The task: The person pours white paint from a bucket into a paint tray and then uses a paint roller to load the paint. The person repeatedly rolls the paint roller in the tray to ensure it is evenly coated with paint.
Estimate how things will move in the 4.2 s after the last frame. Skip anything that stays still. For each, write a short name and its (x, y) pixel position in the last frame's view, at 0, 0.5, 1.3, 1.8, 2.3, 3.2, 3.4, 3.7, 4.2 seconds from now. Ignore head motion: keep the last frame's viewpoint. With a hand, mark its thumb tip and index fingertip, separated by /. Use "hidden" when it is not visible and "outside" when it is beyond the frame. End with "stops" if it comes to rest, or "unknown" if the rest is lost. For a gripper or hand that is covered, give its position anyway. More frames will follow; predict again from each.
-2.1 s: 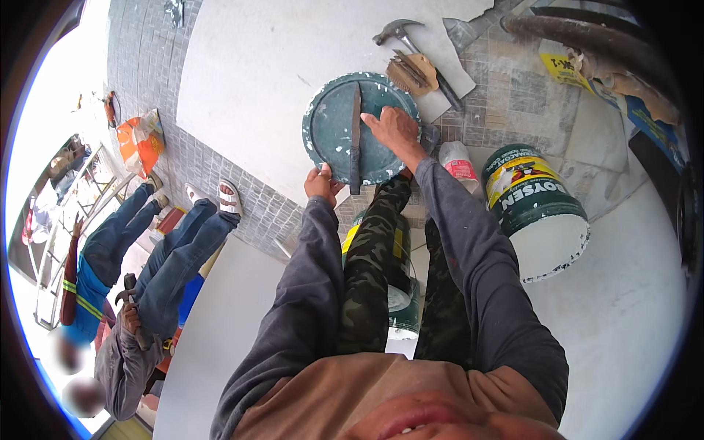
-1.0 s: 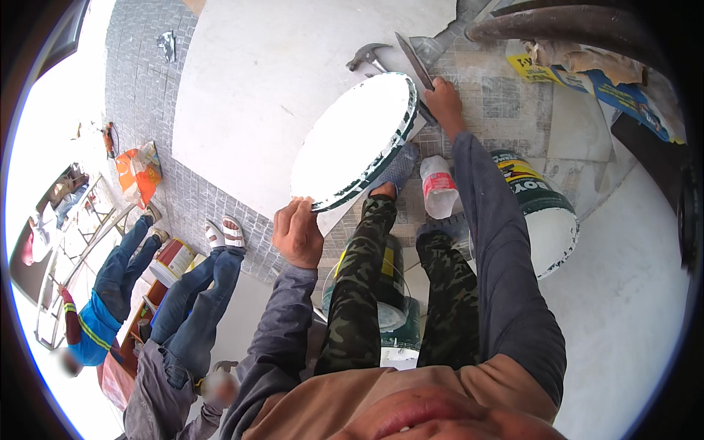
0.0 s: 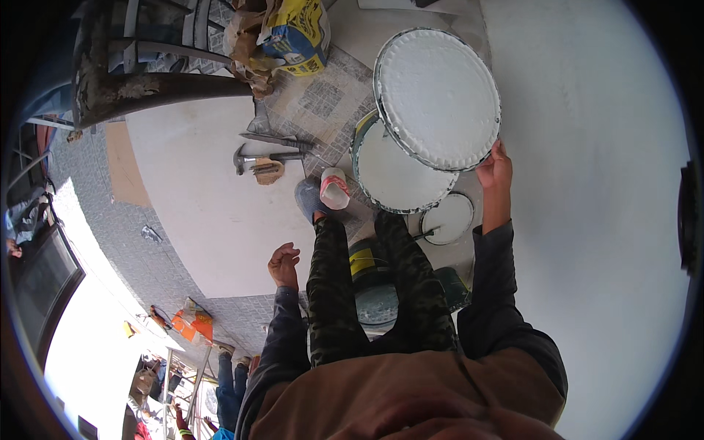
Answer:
green bucket lid with white underside: (437, 99) (472, 127) (469, 136) stops
left hand: (290, 253)/(289, 246) (269, 314)/(270, 312) (258, 291)/(258, 282) (343, 188)/(327, 175) (399, 77)/(386, 73) outside unknown
right hand: (495, 140)/(490, 128) (484, 160)/(482, 156) (440, 289)/(442, 284) (502, 280)/(497, 282) (573, 275)/(564, 283) unknown

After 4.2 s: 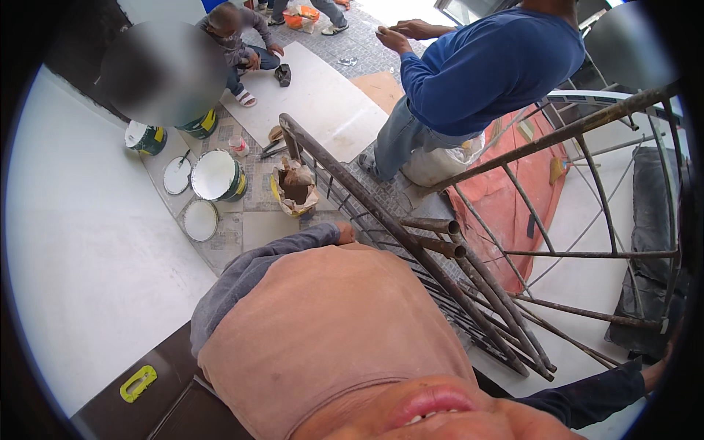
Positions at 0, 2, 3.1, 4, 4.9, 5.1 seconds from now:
clear plastic paint tray: hidden (172, 225) (186, 223) (171, 193) stops
white paint roller: (232, 186) (232, 186) (241, 184) (228, 177) stops
left hand: (354, 244)/(350, 242) (157, 256)/(163, 253) (166, 236)/(174, 234) (145, 184)/(149, 182) stops

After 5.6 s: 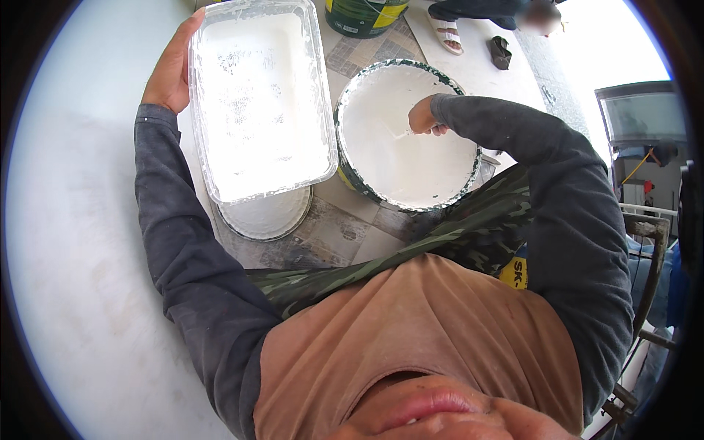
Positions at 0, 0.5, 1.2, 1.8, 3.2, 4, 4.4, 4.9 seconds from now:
clear plastic paint tray: (263, 99) (256, 86) (282, 87) (314, 67) (360, 79) (350, 90) stops
white paint roller: (405, 132) (391, 119) (391, 133) (482, 131) (483, 25) (425, 28) (395, 43) (415, 30)
left hand: (191, 18)/(213, 19) (173, 22)/(190, 24) (201, 2)/(201, 7) (236, 1)/(252, 2) (289, 6)/(301, 15) outside/(307, 10) (294, 1)/(304, 19) (299, 2)/(310, 20)
right hand: (419, 127)/(427, 132) (420, 123)/(420, 120) (431, 139)/(438, 137) (562, 180)/(561, 171) (564, 146)/(560, 137) (524, 137)/(521, 135) (504, 136)/(502, 133) (520, 136)/(518, 133)

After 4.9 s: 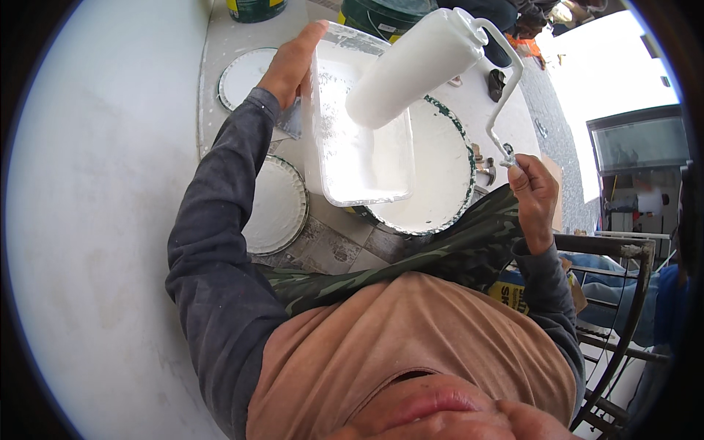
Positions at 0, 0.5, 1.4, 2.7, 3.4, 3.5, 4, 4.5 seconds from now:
clear plastic paint tray: (360, 117) (367, 120) (352, 114) (362, 119) (373, 127) (372, 126) (368, 122) (364, 123)
white paint roller: (429, 66) (428, 72) (418, 167) (482, 76) (432, 61) stops
left hand: (322, 24)/(327, 42) (327, 31)/(326, 48) (309, 5)/(324, 30) (347, 28)/(337, 38) (333, 33)/(336, 53) (331, 33)/(333, 52) (330, 31)/(333, 51) (326, 31)/(328, 49)
right hand: (512, 166)/(511, 163) (531, 164)/(533, 157) (422, 169)/(430, 164) (576, 174)/(564, 174) (532, 157)/(528, 153) (530, 157)/(528, 153) (524, 156)/(520, 152) (517, 161)/(513, 155)

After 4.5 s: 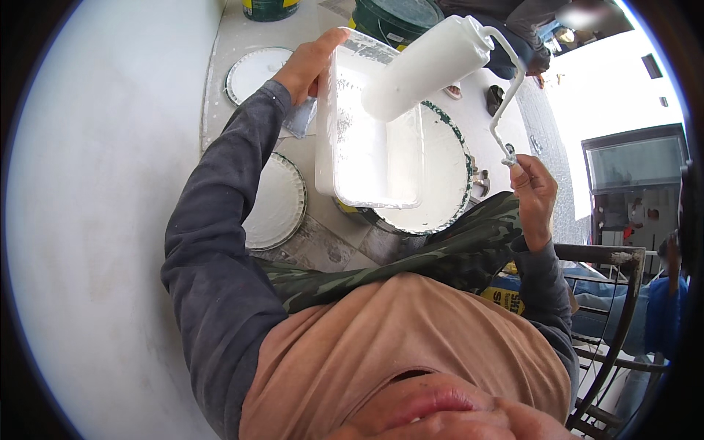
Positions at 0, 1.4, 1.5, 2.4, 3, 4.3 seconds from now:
clear plastic paint tray: (371, 123) (364, 120) (367, 121) (345, 114) (327, 107) (384, 121)
white paint roller: (438, 66) (457, 58) (454, 58) (482, 89) hidden (468, 83)
left hand: (344, 32)/(341, 51) (333, 26)/(344, 44) (332, 28)/(347, 44) (317, 18)/(320, 32) outside/(301, 9) (353, 35)/(356, 51)
right hand: (514, 165)/(510, 160) (529, 166)/(526, 160) (525, 166)/(522, 161) (550, 179)/(543, 182) (401, 173)/(408, 174) (531, 181)/(533, 181)

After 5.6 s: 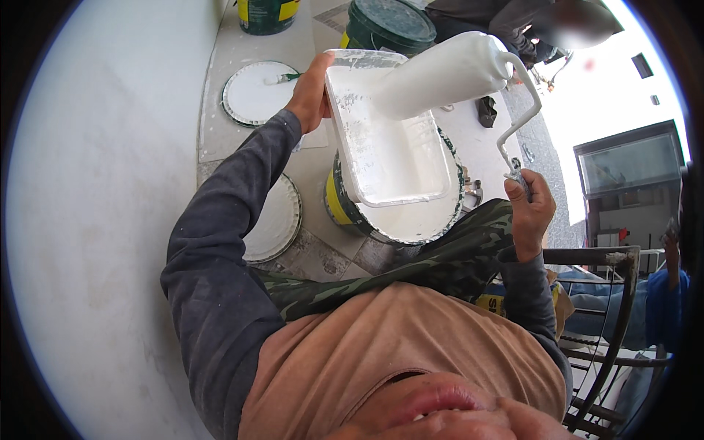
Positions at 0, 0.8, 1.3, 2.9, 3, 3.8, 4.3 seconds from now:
white paint roller: (453, 75) (445, 75) (400, 95) (411, 81) (412, 81) (403, 78) (441, 68)
left hand: (329, 52)/(348, 63) (335, 53)/(350, 70) (335, 53)/(351, 68) (335, 51)/(359, 63) (333, 50)/(359, 63) (321, 37)/(349, 49) (335, 38)/(347, 47)
right hand: (508, 181)/(516, 177) (500, 178)/(509, 173) (473, 181)/(485, 174) (469, 174)/(483, 167) (468, 174)/(482, 167) (465, 170)/(479, 162) (485, 170)/(489, 164)

